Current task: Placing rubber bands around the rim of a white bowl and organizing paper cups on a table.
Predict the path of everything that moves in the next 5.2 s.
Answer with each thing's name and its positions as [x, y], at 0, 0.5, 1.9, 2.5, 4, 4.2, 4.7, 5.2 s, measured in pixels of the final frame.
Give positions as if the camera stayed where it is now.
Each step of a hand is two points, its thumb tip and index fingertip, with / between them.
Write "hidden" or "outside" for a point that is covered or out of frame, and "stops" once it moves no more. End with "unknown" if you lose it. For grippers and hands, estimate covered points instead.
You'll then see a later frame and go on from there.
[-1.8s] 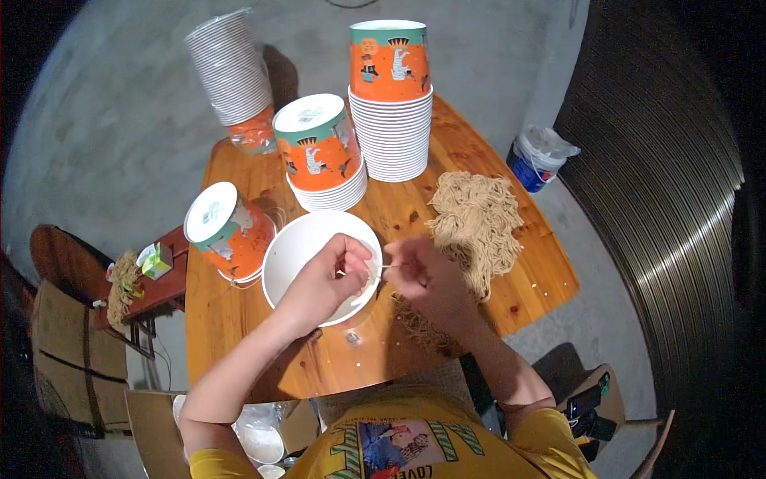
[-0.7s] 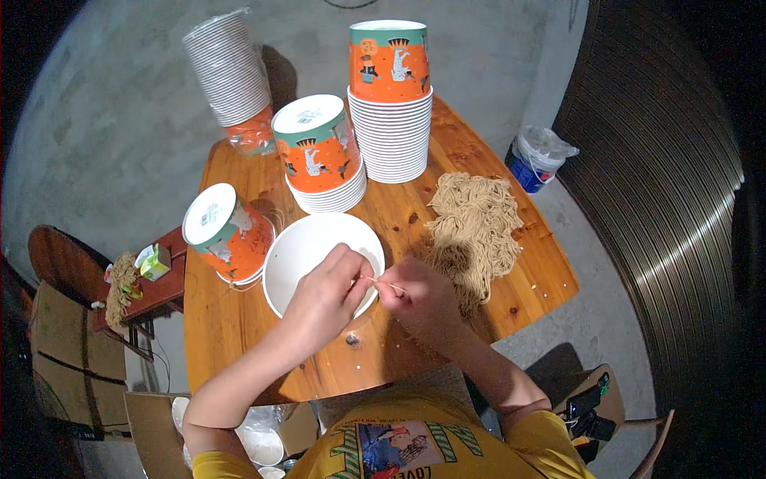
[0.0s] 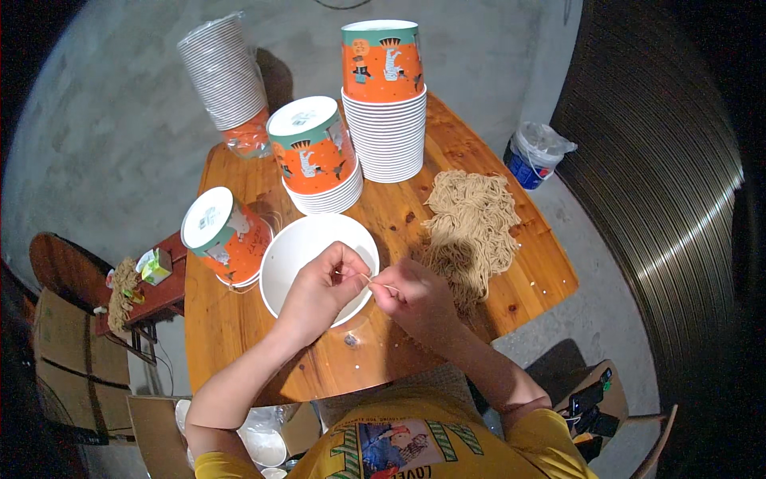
orange paper bucket with white inside: [318, 269] [319, 270] [319, 268] [318, 268] [315, 268] [312, 270] [330, 256] [326, 252]
piece of tan twine: [370, 280] [373, 273] [375, 284] [375, 288] [370, 300] [370, 303] [333, 332] [334, 324]
left hand: [363, 279]/[361, 273] [368, 278]/[365, 251] [367, 278]/[362, 276] [366, 274]/[363, 276] [365, 276]/[356, 271] [353, 325]/[341, 305] [298, 315]/[298, 304] [318, 330]/[318, 331]
right hand: [376, 289]/[383, 285] [383, 273]/[388, 271] [384, 293]/[383, 296] [382, 303]/[385, 303] [381, 313]/[381, 318] [382, 317]/[383, 320] [355, 362]/[352, 359] [344, 356]/[345, 355]

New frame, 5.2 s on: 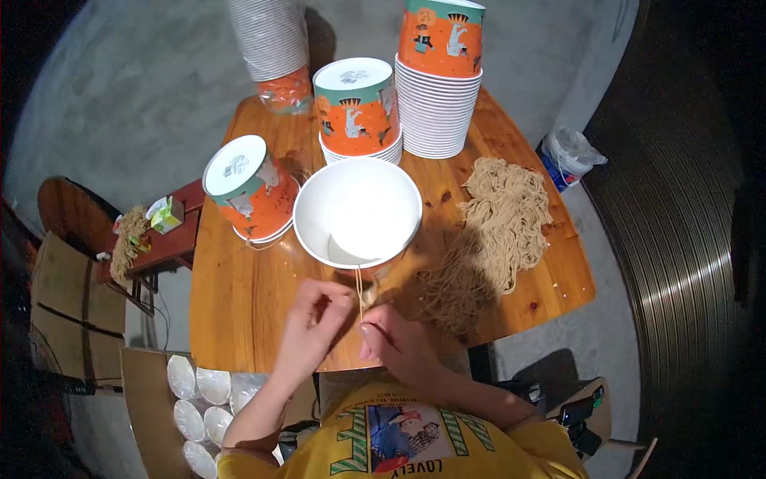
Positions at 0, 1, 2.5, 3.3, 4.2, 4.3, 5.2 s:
orange paper bucket with white inside: [358, 218] [358, 209] [330, 260] stops
piece of tan twine: [360, 295] [351, 298] [387, 234] [405, 254] [399, 258] [404, 258] [396, 258]
left hand: [344, 299]/[343, 300] [350, 261]/[362, 264] [305, 277]/[305, 266] [383, 336]/[378, 340] [377, 338]/[370, 333] stops
right hand: [366, 329]/[367, 328] [356, 346]/[360, 340] [433, 246]/[434, 268] [428, 278]/[422, 275] [398, 332]/[406, 324] [399, 326]/[410, 319] [390, 314]/[400, 309]

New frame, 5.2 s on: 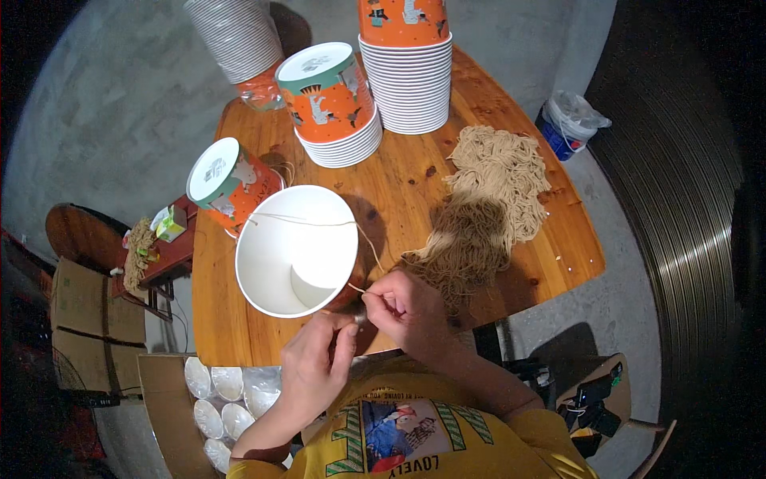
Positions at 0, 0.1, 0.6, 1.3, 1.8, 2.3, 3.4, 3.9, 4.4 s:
piece of tan twine: [369, 242] [368, 242] [370, 239] [368, 236] [365, 236] [360, 231] [343, 219] stops
left hand: [351, 328]/[346, 324] [350, 328]/[345, 325] [351, 330]/[346, 327] [327, 301]/[317, 285] [335, 303]/[329, 287] [335, 283]/[337, 277] [353, 273]/[352, 267] [342, 260]/[343, 260] [321, 247]/[319, 241]
right hand: [368, 301]/[377, 295] [368, 301]/[377, 295] [366, 300]/[374, 295] [361, 294]/[364, 285] [358, 298]/[361, 291] [349, 294]/[354, 287] [352, 253]/[351, 259] [365, 264]/[358, 252] [356, 269]/[359, 273]

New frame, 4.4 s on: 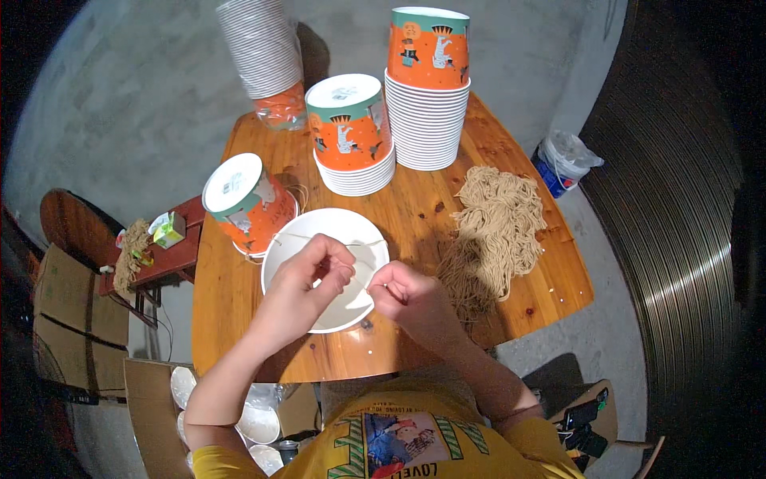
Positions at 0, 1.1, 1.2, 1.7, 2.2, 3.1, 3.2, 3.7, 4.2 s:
piece of tan twine: [364, 244] [368, 244] [368, 244] [375, 267] [373, 250] [398, 265] [396, 267] [389, 274] [393, 282]
left hand: [346, 271]/[344, 265] [372, 291]/[374, 287] [372, 291]/[373, 288] [374, 281]/[375, 284] [387, 292]/[394, 291] [387, 283]/[388, 293] [388, 283]/[389, 291] [379, 282]/[384, 278] [385, 290]/[390, 271]
right hand: [375, 293]/[378, 297] [387, 290]/[384, 269] [387, 292]/[383, 270] [392, 288]/[385, 276] [394, 266]/[389, 256] [401, 292]/[410, 289] [394, 298]/[403, 293] [392, 300]/[395, 289] [393, 291]/[398, 288]

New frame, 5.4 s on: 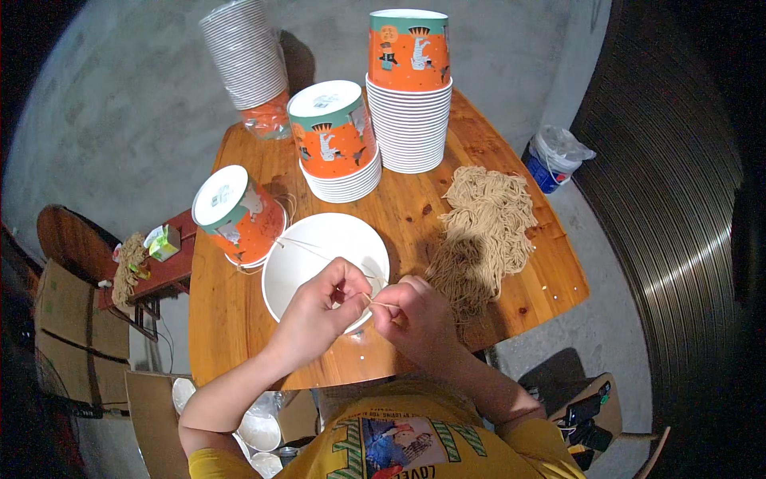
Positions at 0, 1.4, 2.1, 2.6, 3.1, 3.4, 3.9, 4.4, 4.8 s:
left hand: [365, 298]/[362, 292] [377, 298]/[372, 271] [376, 305]/[376, 272] [362, 301]/[366, 294] stops
right hand: [376, 307]/[386, 300] [395, 299]/[396, 299] [389, 297]/[390, 296] [389, 308]/[393, 307] [390, 310]/[396, 308] [381, 317]/[391, 297] [385, 306]/[395, 297] [389, 313]/[398, 305] [390, 315]/[400, 300]

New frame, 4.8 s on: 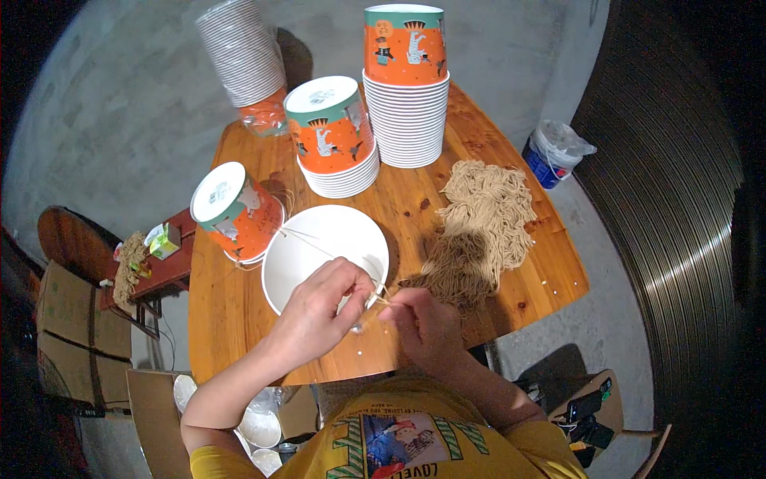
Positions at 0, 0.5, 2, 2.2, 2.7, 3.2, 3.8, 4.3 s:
orange paper bucket with white inside: [324, 265] [322, 266] [334, 256] [343, 249] [372, 242] [371, 236] [202, 182] [219, 195]
piece of tan twine: [379, 293] [376, 294] [352, 289] [360, 325] [394, 231] [409, 202] [265, 197] [255, 217]
right hand: [384, 310]/[394, 295] [379, 310]/[386, 303] [373, 355]/[373, 349] [374, 378]/[366, 371] [388, 356]/[383, 331] [422, 247]/[419, 229] [273, 159]/[275, 164] [261, 182]/[263, 174]

